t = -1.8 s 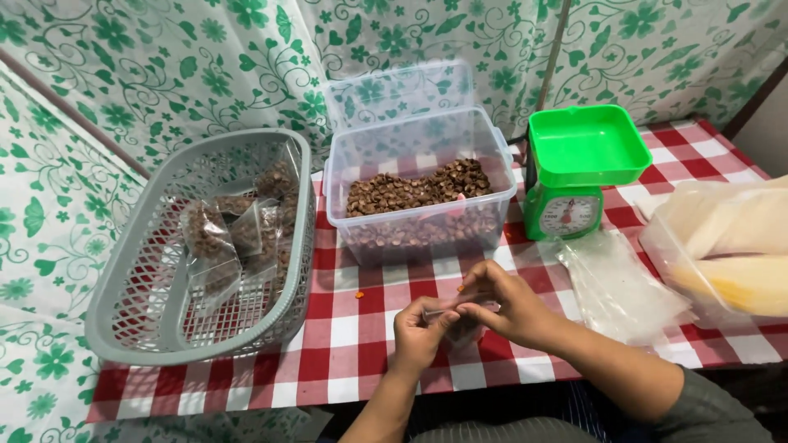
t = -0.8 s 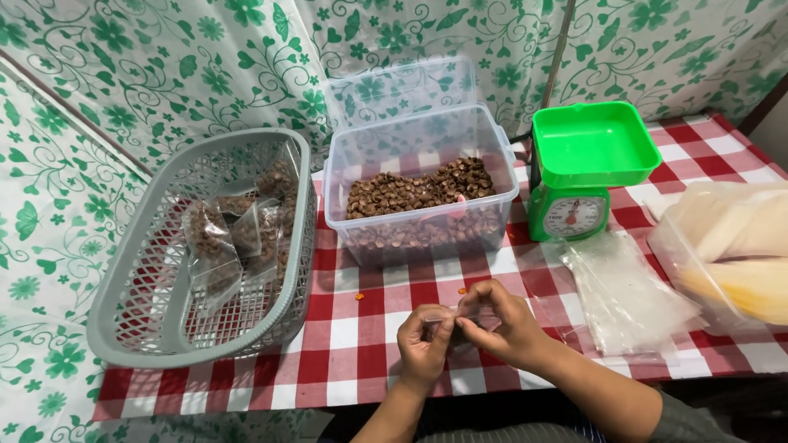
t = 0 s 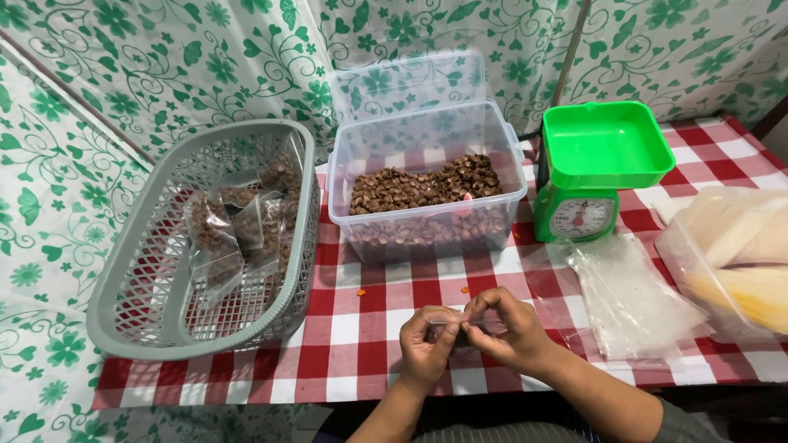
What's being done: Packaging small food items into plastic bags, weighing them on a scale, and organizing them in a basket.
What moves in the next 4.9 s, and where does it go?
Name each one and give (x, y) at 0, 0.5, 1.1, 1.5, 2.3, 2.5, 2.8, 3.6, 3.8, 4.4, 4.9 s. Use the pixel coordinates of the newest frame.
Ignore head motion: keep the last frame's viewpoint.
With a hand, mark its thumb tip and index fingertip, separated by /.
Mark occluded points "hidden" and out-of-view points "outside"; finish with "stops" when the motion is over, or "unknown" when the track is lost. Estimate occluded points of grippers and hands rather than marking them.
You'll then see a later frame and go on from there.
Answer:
small clear bag filled with brown food pieces: (464, 336) (463, 336) (463, 338) (462, 338) (462, 339) (462, 340) (462, 340) (463, 339) (462, 338) (462, 336) (440, 338)
left hand: (457, 324)/(457, 323) (448, 326)/(454, 324) (433, 327)/(453, 323) (433, 330)/(454, 324) (433, 331)/(454, 325) (434, 331)/(455, 326) (434, 332)/(455, 326) (434, 330)/(452, 324) (430, 330)/(451, 323) (430, 331)/(433, 328) (387, 324)/(389, 308)
right hand: (466, 329)/(476, 315) (477, 328)/(490, 308) (485, 329)/(496, 309) (487, 331)/(494, 314) (487, 332)/(494, 318) (487, 331)/(494, 319) (487, 332)/(493, 320) (491, 330)/(495, 322) (497, 329)/(492, 317) (495, 328)/(500, 311) (440, 321)/(434, 316)

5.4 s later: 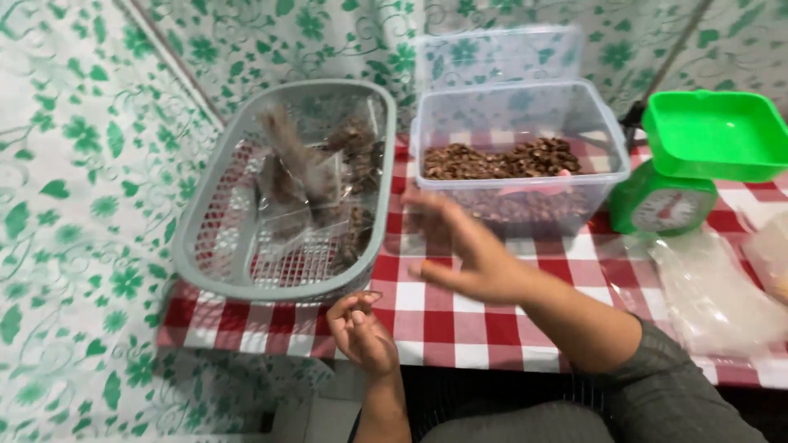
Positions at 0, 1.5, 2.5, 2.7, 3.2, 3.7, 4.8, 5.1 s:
small clear bag filled with brown food pieces: (287, 145) (310, 172) stops
empty clear plastic bag: hidden (713, 263) (548, 302) (558, 306) (562, 314) (551, 314) (559, 319) (555, 310)
left hand: (355, 314)/(355, 301) (525, 303)/(515, 280) (587, 336)/(550, 259) (592, 334)/(567, 263) (609, 335)/(596, 271) (591, 351)/(590, 272) (596, 348)/(586, 286) (593, 346)/(580, 272)
right hand: (416, 267)/(407, 202) (701, 275)/(702, 255) (599, 311)/(574, 285) (597, 321)/(570, 296) (595, 330)/(569, 303) (584, 315)/(565, 285) (586, 311)/(577, 299) (583, 302)/(572, 290)

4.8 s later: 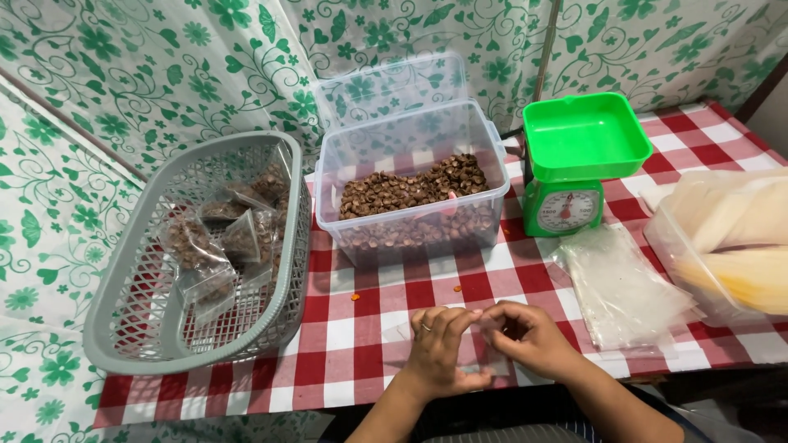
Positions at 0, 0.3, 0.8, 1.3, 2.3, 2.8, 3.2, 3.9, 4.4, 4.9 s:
empty clear plastic bag: (461, 348) (456, 340) (415, 295) (426, 317) (457, 334) (459, 333) (446, 319) (446, 318) (448, 315) (450, 306)
left hand: (497, 373)/(476, 313) (497, 370)/(469, 300) (398, 327)/(402, 273) (464, 343)/(421, 281) (496, 364)/(456, 294) (490, 358)/(472, 307) (475, 332)/(459, 297) (472, 338)/(450, 292) (445, 332)/(419, 293) (417, 319)/(391, 284)
right hand: (488, 335)/(478, 324) (484, 326)/(474, 315) (500, 326)/(485, 326) (498, 311)/(481, 292) (486, 322)/(468, 309) (486, 323)/(482, 312) (481, 325)/(472, 315) (475, 336)/(470, 306) (489, 334)/(484, 300) (495, 323)/(494, 291)

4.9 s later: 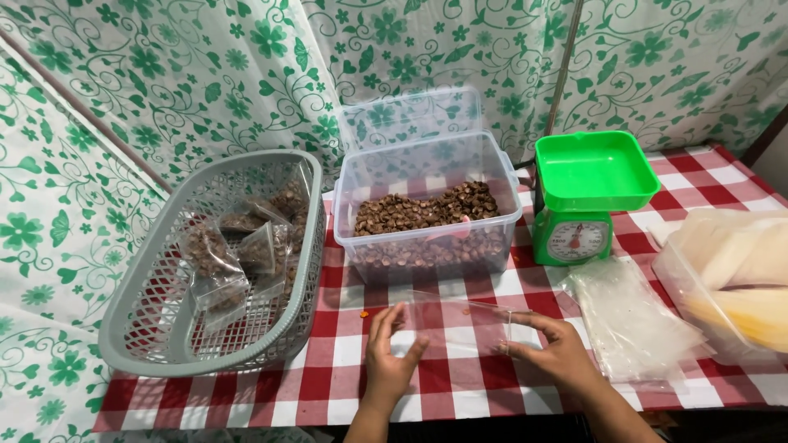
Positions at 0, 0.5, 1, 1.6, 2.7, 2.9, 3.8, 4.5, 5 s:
empty clear plastic bag: (458, 329) (459, 328) (455, 335) (454, 334) (454, 335) (454, 336) (463, 337) (463, 343) (470, 342)
left hand: (426, 339)/(402, 304) (414, 326)/(409, 307) (416, 330)/(407, 331) (408, 320)/(407, 324) (401, 324)/(404, 328) (400, 325)/(401, 333) (411, 340)/(408, 323) (410, 340)/(407, 334) (397, 334)/(405, 334)
right hand: (503, 349)/(502, 317) (501, 349)/(502, 319) (495, 363)/(490, 329) (497, 357)/(495, 326) (497, 359)/(492, 323) (494, 362)/(488, 324) (508, 355)/(500, 326) (509, 357)/(498, 330) (514, 356)/(504, 328)

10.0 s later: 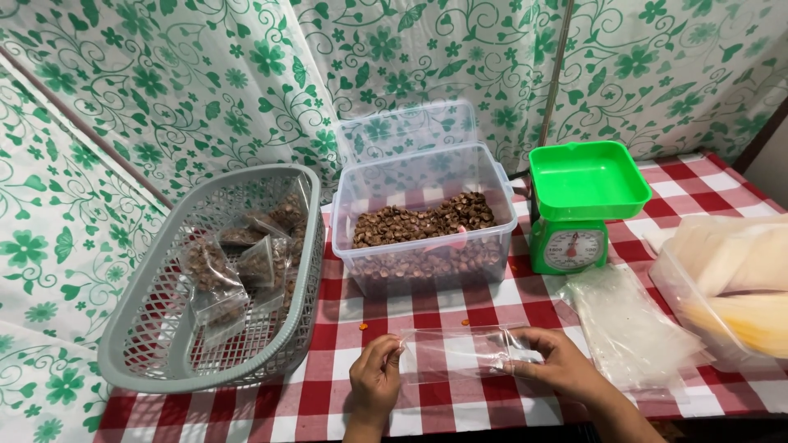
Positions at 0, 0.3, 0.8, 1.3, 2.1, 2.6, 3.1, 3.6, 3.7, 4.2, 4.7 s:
empty clear plastic bag: (459, 353) (459, 353) (456, 355) (451, 343) (342, 204) (366, 201) (369, 197) (369, 198) (368, 197) (371, 200) (389, 197)
pink plastic scoop: (458, 237) (458, 237) (458, 237) (458, 237) (445, 239) (438, 240) (423, 235) (410, 230) (407, 237) (412, 210) (452, 159)
left hand: (400, 350)/(400, 343) (399, 350)/(398, 343) (389, 347)/(390, 339) (458, 366)/(432, 327) (379, 200)/(314, 167) (399, 203)/(357, 178) (403, 203)/(360, 177) (399, 204)/(356, 179) (399, 204)/(357, 180) (401, 206)/(359, 181) (413, 212)/(379, 182)
right hand: (505, 369)/(497, 338) (504, 368)/(496, 339) (504, 369)/(496, 339) (488, 358)/(485, 326) (434, 203)/(433, 182) (458, 237)/(454, 242) (441, 199)/(444, 202) (430, 236)/(431, 238) (429, 234)/(432, 235) (440, 207)/(454, 206) (484, 149)/(500, 154)

